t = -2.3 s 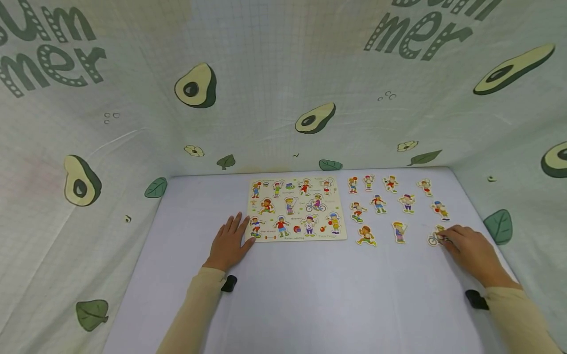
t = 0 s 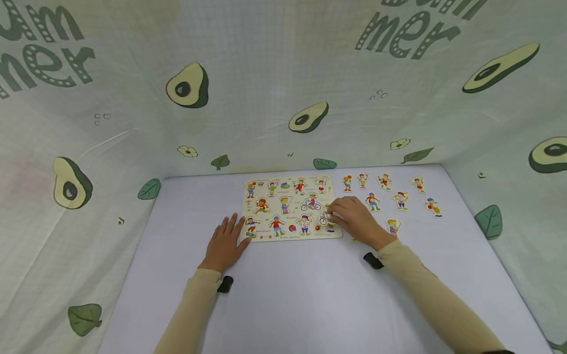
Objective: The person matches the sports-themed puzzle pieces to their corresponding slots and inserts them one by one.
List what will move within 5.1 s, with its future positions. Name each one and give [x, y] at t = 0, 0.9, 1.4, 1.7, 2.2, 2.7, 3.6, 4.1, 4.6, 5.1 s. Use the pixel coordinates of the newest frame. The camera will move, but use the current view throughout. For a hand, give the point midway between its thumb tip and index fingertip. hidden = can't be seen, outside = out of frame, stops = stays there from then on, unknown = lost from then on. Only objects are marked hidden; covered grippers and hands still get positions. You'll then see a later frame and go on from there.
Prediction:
cyclist puzzle piece: [329, 217] [310, 204] stops
right hand: [331, 219] [317, 206] [315, 202] [312, 202] [311, 203] [311, 203] [313, 207] [335, 212] [366, 219] [391, 228]

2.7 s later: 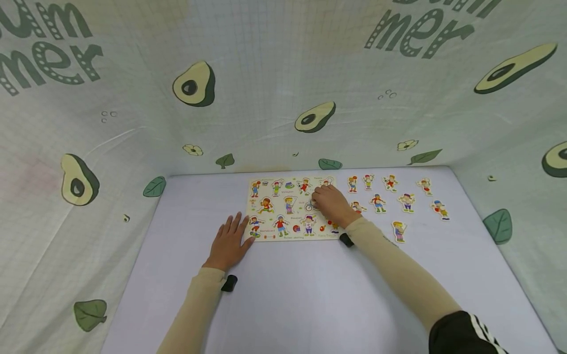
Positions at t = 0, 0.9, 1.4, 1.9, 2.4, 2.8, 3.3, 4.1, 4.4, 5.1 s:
purple-clad golfer puzzle piece: [400, 231] [400, 231] [400, 231] [400, 231] [400, 231] [399, 231] [400, 232] [386, 224] [367, 221] [321, 213]
right hand: [315, 203] [318, 207] [341, 213] [372, 221] [397, 231] [405, 234] [407, 235] [393, 225] [373, 221] [324, 214]

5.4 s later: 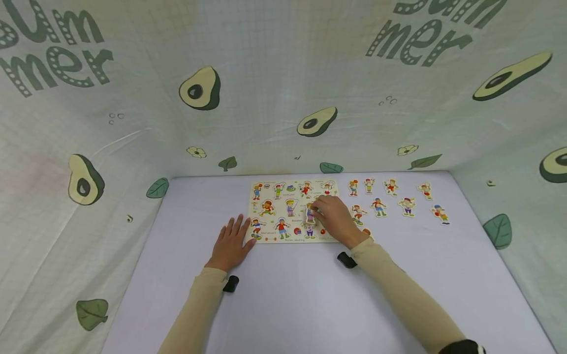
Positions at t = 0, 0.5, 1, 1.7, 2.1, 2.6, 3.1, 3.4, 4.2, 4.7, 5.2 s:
purple-clad golfer puzzle piece: [311, 214] [300, 209] [292, 208] stops
right hand: [313, 214] [301, 208] [292, 206] [290, 206] [290, 207] [301, 206] [333, 213] [351, 221] [368, 241] [369, 243] [365, 237]

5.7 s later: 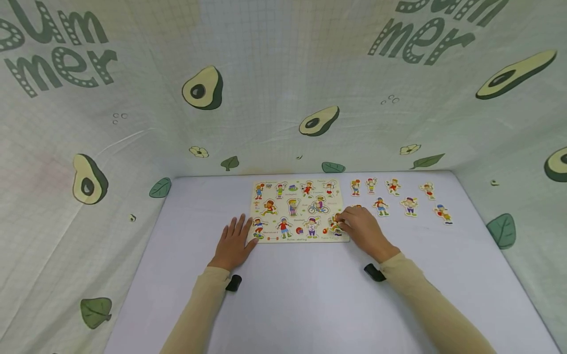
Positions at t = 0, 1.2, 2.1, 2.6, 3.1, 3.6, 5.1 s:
orange runner puzzle piece: [338, 223] [295, 209] [275, 207] [270, 207] stops
right hand: [341, 226] [296, 213] [276, 209] [270, 208] [267, 208] [269, 208] [358, 211]

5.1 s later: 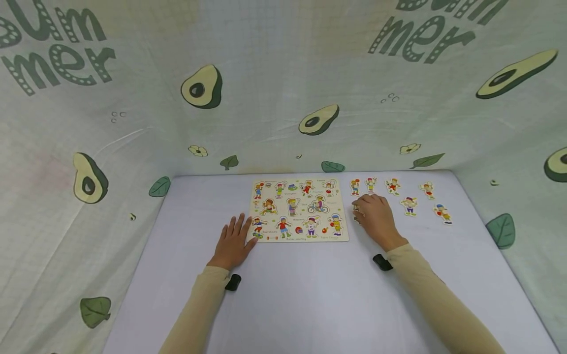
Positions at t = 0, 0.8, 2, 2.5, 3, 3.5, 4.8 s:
skateboarder puzzle piece: [357, 211] [359, 213] [359, 215] [355, 216] [345, 216] [337, 219] [303, 223]
right hand: [358, 210] [362, 214] [364, 212] [360, 212] [349, 211] [341, 212] [304, 218]

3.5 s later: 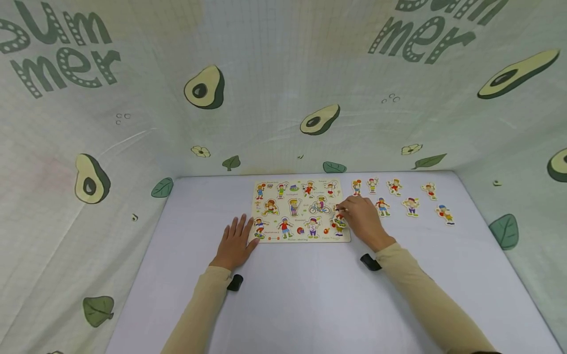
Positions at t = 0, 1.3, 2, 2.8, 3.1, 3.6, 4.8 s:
skateboarder puzzle piece: [338, 219] [305, 223] [287, 226] [275, 228] [268, 229] [262, 230] [260, 228]
right hand: [342, 212] [306, 218] [290, 223] [273, 224] [266, 226] [262, 225] [259, 226]

